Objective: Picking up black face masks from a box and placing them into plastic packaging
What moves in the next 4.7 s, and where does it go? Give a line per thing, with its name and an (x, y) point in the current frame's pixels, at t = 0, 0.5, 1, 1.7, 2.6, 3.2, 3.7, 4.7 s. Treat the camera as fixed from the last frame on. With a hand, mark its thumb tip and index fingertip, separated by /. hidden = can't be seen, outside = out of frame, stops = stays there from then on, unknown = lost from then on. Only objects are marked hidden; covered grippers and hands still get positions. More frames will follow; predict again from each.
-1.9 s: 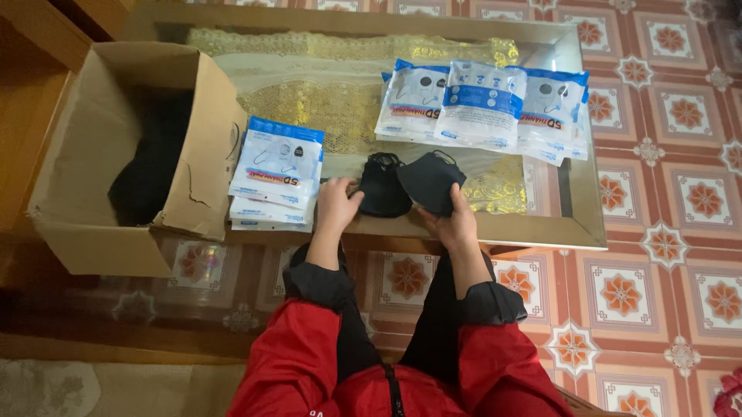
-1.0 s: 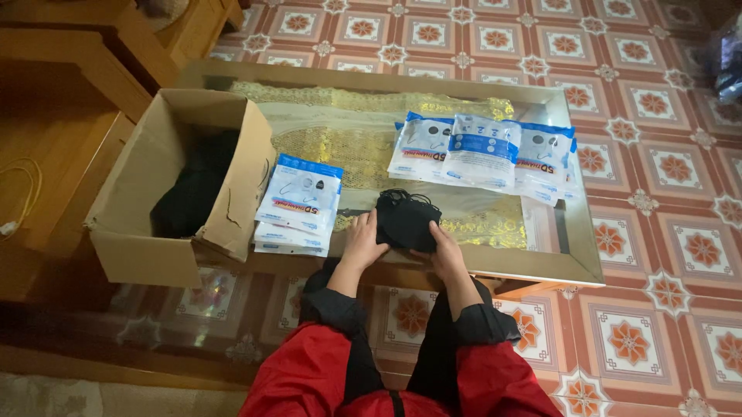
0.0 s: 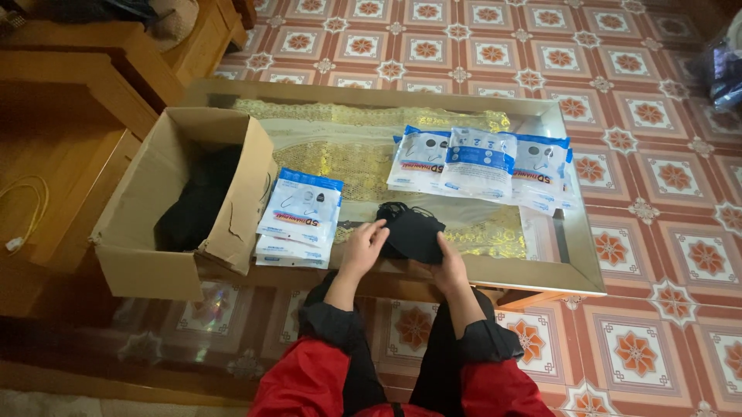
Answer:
left hand: (389, 232)/(387, 223) (392, 240)/(387, 228) (394, 241)/(387, 224) (372, 229)/(373, 226) (375, 244)/(365, 228) (385, 255)/(369, 227) (384, 229)/(381, 217) (394, 243)/(389, 232)
right hand: (441, 230)/(433, 230) (432, 232)/(429, 230) (434, 233)/(430, 231) (441, 231)/(438, 228) (442, 235)/(438, 235) (419, 257)/(435, 237) (441, 235)/(437, 230) (429, 236)/(426, 234)

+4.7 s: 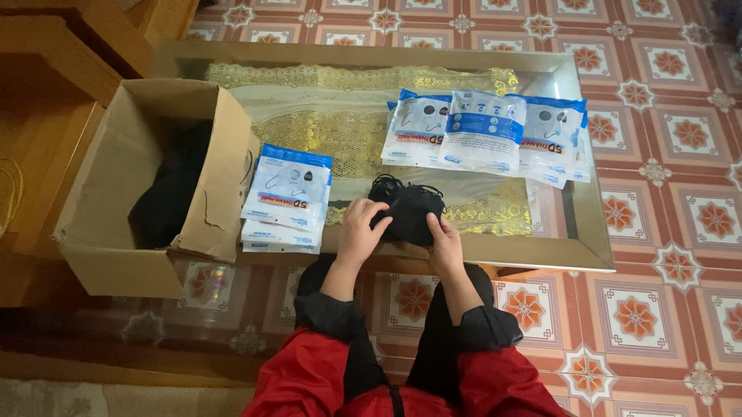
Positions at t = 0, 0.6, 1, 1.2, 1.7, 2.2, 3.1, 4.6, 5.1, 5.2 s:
small bunch of black face masks: (414, 214) (413, 214) (452, 204) (447, 203) (430, 207) (416, 211) (415, 213) (418, 209) (412, 213) (411, 213)
left hand: (392, 221)/(387, 210) (379, 212)/(380, 209) (367, 213)/(365, 206) (365, 217)/(362, 207) (365, 218)/(362, 208) (387, 214)/(383, 201) (386, 218)/(386, 208) (365, 204)/(365, 201) (385, 213)/(380, 203) (383, 212)/(378, 203)
right hand: (429, 212)/(427, 210) (436, 210)/(433, 209) (473, 208)/(471, 205) (468, 206)/(466, 204) (451, 208)/(448, 204) (434, 212)/(431, 210) (431, 212)/(429, 209) (437, 210)/(435, 209) (430, 212)/(429, 210) (428, 214)/(427, 211)

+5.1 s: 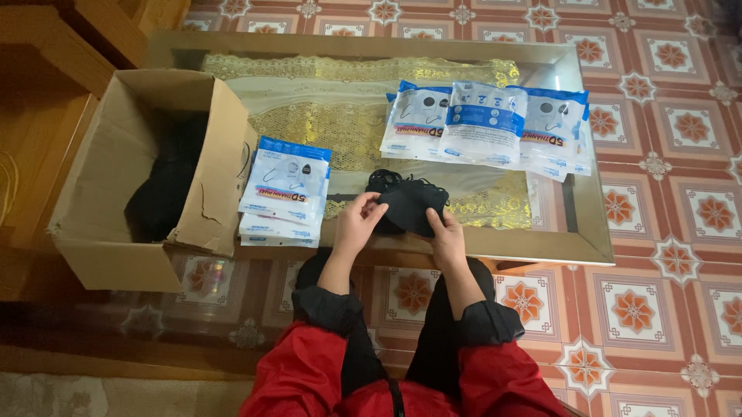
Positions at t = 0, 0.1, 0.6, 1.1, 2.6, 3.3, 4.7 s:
small bunch of black face masks: (413, 207) (412, 208) (411, 209) (415, 208) (433, 203) (473, 193) (431, 200)
left hand: (386, 208)/(381, 197) (384, 206)/(378, 198) (377, 210)/(378, 200) (385, 212)/(384, 200) (357, 195)/(356, 189) (344, 192)/(340, 184) (371, 194)/(374, 190)
right hand: (431, 207)/(430, 205) (429, 209)/(428, 206) (427, 208)/(426, 206) (431, 206)/(431, 204) (427, 215)/(437, 212) (476, 204)/(493, 210) (438, 209)/(449, 208)

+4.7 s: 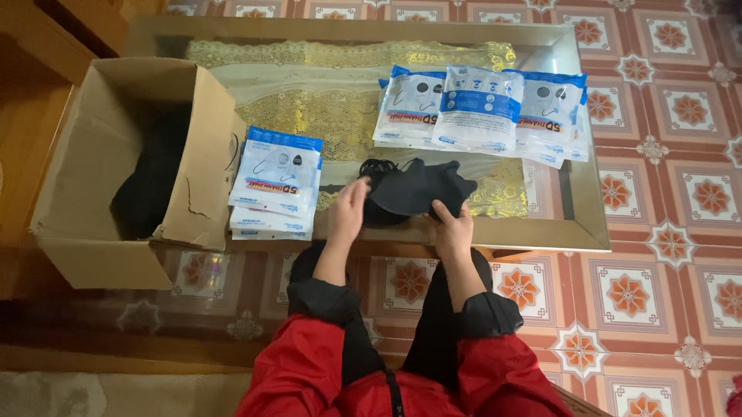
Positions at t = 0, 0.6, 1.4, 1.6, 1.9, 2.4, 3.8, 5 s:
stack of black face masks: (378, 202) (378, 202) (378, 202) (378, 202) (378, 202) (378, 202) (370, 194) (363, 191)
small bunch of black face masks: (427, 189) (454, 190) (412, 199) (409, 201) (409, 201) (441, 189) hidden hidden
left hand: (365, 183)/(368, 178) (360, 198)/(361, 183) (377, 190)/(371, 175) (388, 198)/(383, 185) (391, 202)/(388, 188) (359, 185)/(357, 179) (372, 202)/(354, 191) (390, 209)/(374, 178)
right hand: (434, 198)/(445, 196) (478, 192)/(465, 201) (434, 196)/(426, 195) (427, 199)/(424, 195) (427, 198)/(423, 194) (459, 192)/(457, 187) (396, 208)/(413, 188) (394, 219)/(401, 206)

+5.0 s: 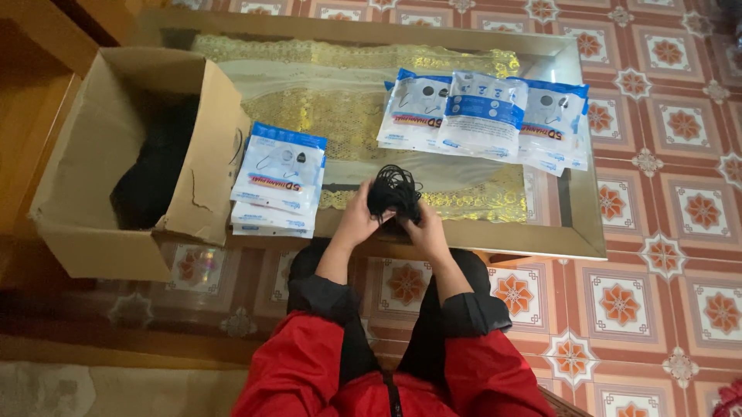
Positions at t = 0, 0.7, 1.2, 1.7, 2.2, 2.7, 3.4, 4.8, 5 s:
stack of black face masks: (393, 196) (342, 234) (306, 203) (290, 203) (308, 205) (356, 223) (419, 227) hidden hidden
white and blue plastic mask pouch: (279, 166) (279, 166) (279, 166) (307, 167) (366, 138) (428, 185) (448, 191) (415, 210) (416, 208)
left hand: (395, 213)/(381, 181) (400, 257)/(403, 208) (378, 205)/(370, 191) (374, 202)/(369, 194) (381, 202)/(366, 190) (391, 216)/(383, 196) (406, 226)/(407, 210) (417, 228)/(419, 212) (410, 227)/(413, 216)
right hand: (398, 223)/(405, 210) (416, 226)/(402, 204) (314, 203)/(307, 171) (317, 203)/(320, 196) (402, 169)/(413, 178) (438, 223)/(441, 203) (444, 220)/(446, 220) (400, 243)/(408, 246) (398, 243)/(406, 246)

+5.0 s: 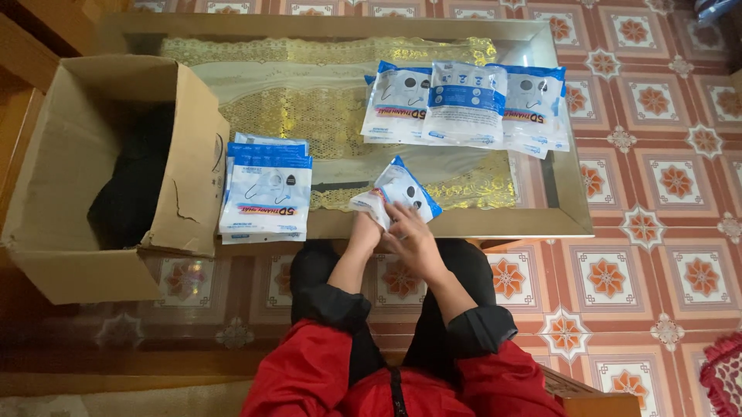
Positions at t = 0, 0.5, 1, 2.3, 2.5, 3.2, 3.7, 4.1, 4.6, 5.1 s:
white and blue plastic mask pouch: (397, 196) (391, 199) (401, 205) (412, 219) (405, 218) (411, 191) (349, 122) (323, 97) (339, 94) (348, 101)
left hand: (393, 216)/(395, 205) (336, 197)/(339, 197) (391, 218)/(375, 210) (379, 184)/(381, 192) (373, 190)/(377, 200) (381, 205)/(378, 211) (340, 147)/(324, 128) (307, 108)/(303, 94) (324, 100)/(312, 80) (139, 115)/(143, 101)
right hand: (382, 232)/(390, 235) (422, 219)/(435, 216) (420, 213)/(430, 202) (439, 206)/(434, 208) (433, 209)/(427, 215) (435, 207)/(438, 204) (398, 214)/(399, 203) (403, 215)/(400, 206) (393, 215)/(392, 207) (407, 224)/(405, 212)

